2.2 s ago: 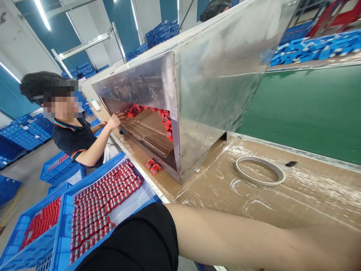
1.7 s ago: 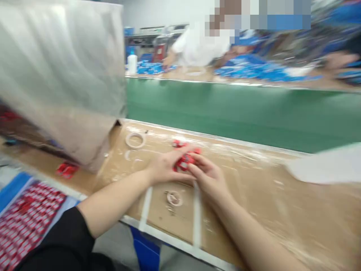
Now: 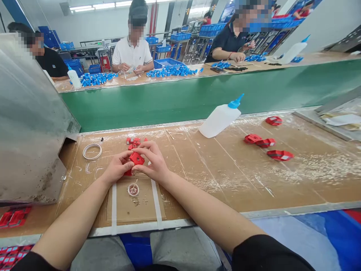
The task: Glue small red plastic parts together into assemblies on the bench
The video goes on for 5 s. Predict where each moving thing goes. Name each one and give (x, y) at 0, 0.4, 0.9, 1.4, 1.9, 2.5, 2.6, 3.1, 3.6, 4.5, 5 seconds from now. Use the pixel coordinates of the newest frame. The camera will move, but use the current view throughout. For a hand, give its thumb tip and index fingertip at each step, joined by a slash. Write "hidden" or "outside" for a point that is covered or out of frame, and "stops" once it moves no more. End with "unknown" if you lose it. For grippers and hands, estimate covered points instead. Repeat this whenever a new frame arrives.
red plastic assembly: (136, 159) (131, 159) (130, 159) (132, 163) (169, 155) (244, 145) stops
red plastic assembly: (129, 172) (126, 171) (118, 162) (112, 154) (106, 148) (122, 152) (123, 153) (129, 159) (132, 161) stops
thin wooden glue stick: hidden hidden hidden hidden hidden hidden hidden (134, 188) (140, 162) (137, 158) (138, 158)
left hand: (134, 163)/(138, 157) (125, 159)/(136, 160) (139, 166)/(133, 157) (138, 171)/(134, 168) (99, 139)/(103, 135) (130, 156)/(129, 145) (131, 157)/(128, 143) (139, 164)/(136, 154) (139, 168)/(136, 160) stops
right hand: (132, 169)/(132, 151) (130, 167)/(128, 149) (133, 166)/(127, 156) (134, 168)/(128, 158) (165, 162)/(168, 154) (139, 157)/(149, 164) (133, 167)/(146, 170) (134, 186)/(146, 187) (144, 155)/(155, 164) (139, 153)/(148, 163) (140, 154)/(150, 162)

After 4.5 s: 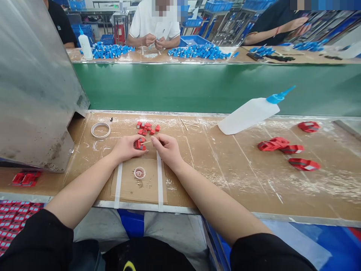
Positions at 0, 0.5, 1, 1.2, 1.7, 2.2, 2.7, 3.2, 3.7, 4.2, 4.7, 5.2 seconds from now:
red plastic assembly: (140, 144) (139, 145) (136, 140) (136, 139) (134, 137) (139, 143) (140, 142) (145, 143) (145, 144) (146, 144) (145, 147) (147, 144)
thin wooden glue stick: (148, 142) (148, 143) (140, 170) hidden hidden hidden hidden hidden hidden hidden hidden hidden
small red plastic part: hidden hidden (150, 133) (151, 133) (152, 135) (142, 141) hidden hidden hidden hidden hidden hidden
left hand: (147, 152)/(144, 144) (147, 153)/(145, 143) (145, 146)/(143, 134) (144, 143)/(142, 133) (144, 142)/(140, 125) (145, 149)/(144, 138) (145, 149)/(146, 132) (146, 147)/(153, 139) (145, 150)/(151, 141) (145, 149)/(150, 141) (146, 146)/(147, 147) (146, 140)/(150, 139)
right hand: (151, 138)/(158, 149) (152, 138)/(161, 149) (140, 165)/(155, 168) (151, 137)/(150, 134) (152, 138)/(150, 133) (146, 145)/(139, 139) (144, 144)/(141, 141) (143, 151)/(141, 132) (145, 153)/(141, 138) (145, 152)/(143, 135) (142, 154)/(138, 138) (147, 150)/(147, 138)

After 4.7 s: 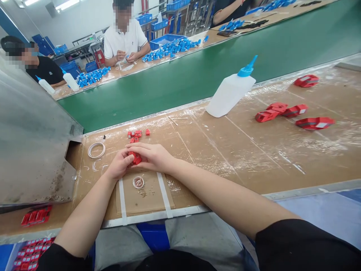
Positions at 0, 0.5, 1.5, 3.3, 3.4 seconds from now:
red plastic assembly: (135, 157) (136, 154) (130, 151) (129, 152) (133, 151)
left hand: (134, 157)/(140, 156) (133, 152)/(140, 148) (135, 155)/(137, 143) (139, 153)/(137, 148) (137, 152)/(139, 148)
right hand: (134, 165)/(126, 152) (136, 160)/(132, 150) (139, 156)/(130, 153) (133, 156)/(130, 148) (134, 158)/(129, 146)

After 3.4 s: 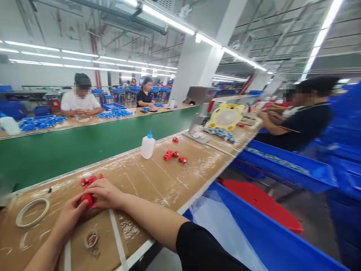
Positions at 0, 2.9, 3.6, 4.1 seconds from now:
red plastic assembly: (87, 200) outside (74, 203) (84, 205)
left hand: (91, 200)/(94, 196) outside (80, 200)/(77, 196) (87, 206)/(88, 202)
right hand: (87, 209)/(83, 196) (87, 202)/(92, 204) (91, 237)/(104, 227) (92, 234)/(105, 226)

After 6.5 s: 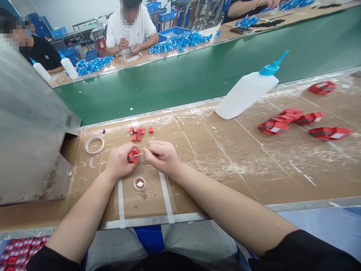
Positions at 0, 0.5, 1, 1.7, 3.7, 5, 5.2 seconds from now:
red plastic assembly: (134, 154) (122, 149) (121, 151) (129, 155) (118, 144) (125, 158) (123, 159)
thin wooden glue stick: (140, 154) (141, 171) (139, 182) (139, 152) hidden hidden hidden
left hand: (137, 156)/(137, 152) (133, 148)/(129, 146) (132, 149)/(128, 146) (136, 154)/(136, 150) (127, 140)/(123, 139) (144, 162)/(143, 152) (142, 168)/(142, 156)
right hand: (145, 149)/(158, 159) (143, 163)/(160, 167) (140, 177)/(154, 178) (145, 148)/(156, 159) (136, 144)/(137, 142) (136, 155)/(128, 150) (134, 162)/(125, 146)

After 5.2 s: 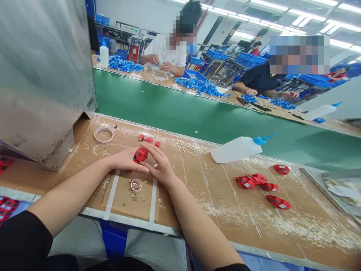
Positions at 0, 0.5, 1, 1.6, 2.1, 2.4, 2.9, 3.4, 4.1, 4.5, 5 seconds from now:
red plastic assembly: (140, 155) (153, 156) (150, 160) (159, 161) (259, 183) (235, 185) stops
red plastic assembly: hidden (135, 168) (135, 157) (134, 147) (139, 150) (138, 150) (142, 152) (144, 158) stops
thin wooden glue stick: hidden hidden hidden hidden hidden (143, 181) (143, 183) (151, 157) stops
left hand: (148, 170)/(148, 160) (150, 156)/(145, 166) (150, 164)/(143, 163) (140, 153)/(143, 141) (143, 159)/(148, 145) (143, 159)/(146, 146) (147, 160)/(148, 147) (146, 166)/(149, 155) stops
right hand: (141, 161)/(141, 145) (146, 158)/(146, 148) (145, 161)/(144, 153) (156, 160)/(158, 157) (207, 166)/(215, 164) (145, 169)/(157, 175) (145, 179)/(158, 183) (155, 155)/(161, 165) stops

